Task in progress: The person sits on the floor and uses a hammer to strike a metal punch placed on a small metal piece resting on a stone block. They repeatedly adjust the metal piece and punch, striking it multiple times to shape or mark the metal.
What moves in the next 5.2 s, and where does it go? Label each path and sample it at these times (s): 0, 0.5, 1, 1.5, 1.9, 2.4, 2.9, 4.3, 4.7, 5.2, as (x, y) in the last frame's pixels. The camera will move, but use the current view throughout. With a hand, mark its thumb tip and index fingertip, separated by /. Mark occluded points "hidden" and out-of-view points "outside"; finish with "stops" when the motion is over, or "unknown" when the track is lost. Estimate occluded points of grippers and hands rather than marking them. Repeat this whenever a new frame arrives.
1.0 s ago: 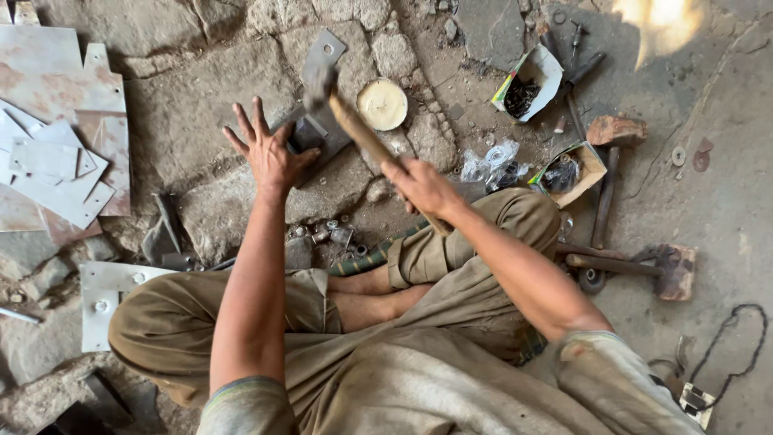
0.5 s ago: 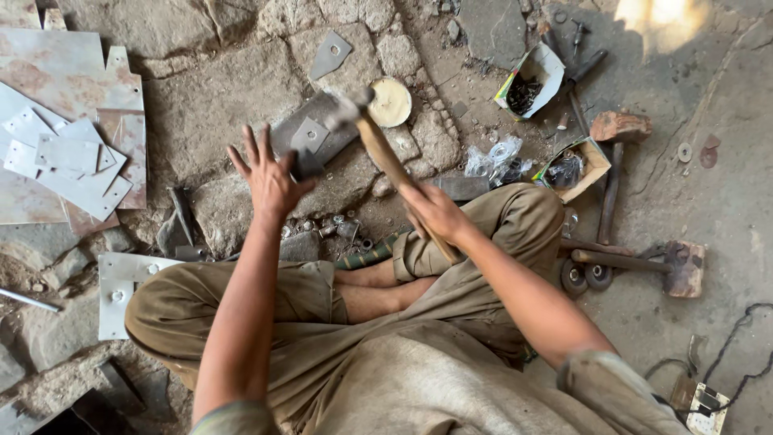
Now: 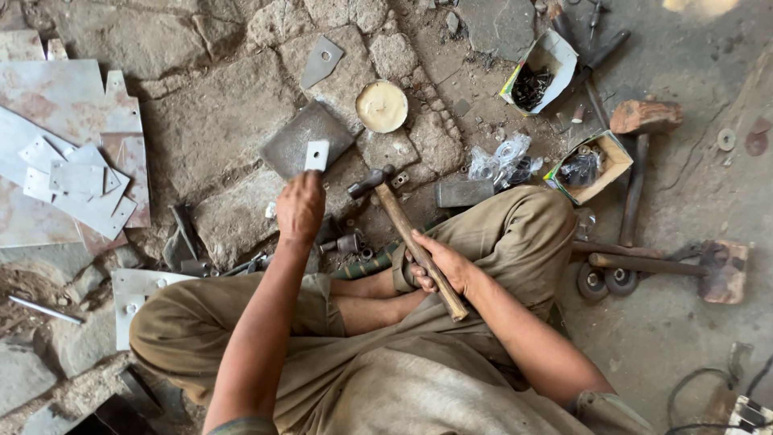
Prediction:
ball-peen hammer with wooden handle: (405, 230) (416, 222) (416, 220) (409, 229) (406, 229) (401, 233) (402, 230) (401, 228) (389, 189) (360, 180)
small tapered metal plate with hole: (316, 156) (298, 63) stops
small metal plate with punched holes: (164, 282) (164, 282) (149, 269) (131, 254) (115, 240) (299, 156) (293, 147) (294, 162) (294, 162) (303, 160)
short steel punch: (194, 267) (194, 267) (194, 267) (194, 267) hidden hidden hidden (240, 208) (259, 157) (272, 168)
left hand: (313, 177)/(310, 174) (246, 160)/(220, 142) (188, 268)/(180, 239) (197, 285)/(188, 262) (96, 242)/(92, 232) (299, 137)/(297, 122) (290, 151)/(301, 134) (242, 211)/(240, 205) (289, 153)/(272, 153) (304, 167)/(296, 176)
right hand: (417, 232)/(411, 258) (428, 222)/(420, 248) (422, 225)/(415, 241) (414, 240)/(410, 253) (410, 243)/(408, 251) (405, 246)/(401, 257) (404, 244)/(400, 254) (404, 231)/(400, 235) (399, 217)/(405, 177) (373, 204)/(373, 170)

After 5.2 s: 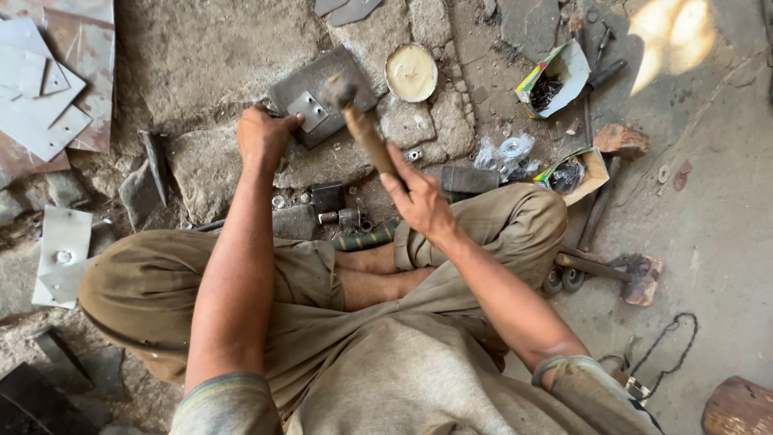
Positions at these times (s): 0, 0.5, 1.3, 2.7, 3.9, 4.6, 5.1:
ball-peen hammer with wooden handle: (374, 147) (360, 133) (417, 177) (424, 158) (415, 132) (648, 146) (424, 127)
small metal plate with punched holes: (308, 111) (309, 111) (307, 116) (307, 116) (304, 110) (307, 114) (286, 109)
short steel punch: (265, 112) (268, 108) (282, 83) (295, 92) (271, 117) (274, 119) (273, 108)
left hand: (299, 120)/(285, 128) (303, 120)/(286, 127) (297, 89)/(287, 77) (310, 101)/(299, 84) (293, 120)/(286, 127) (296, 123)/(289, 128) (286, 109)/(277, 108)
right hand: (384, 176)/(390, 140) (371, 162)/(376, 126) (425, 206)/(430, 173) (439, 193)/(430, 196) (431, 175)/(424, 187) (597, 178)/(565, 143) (436, 176)/(426, 186)

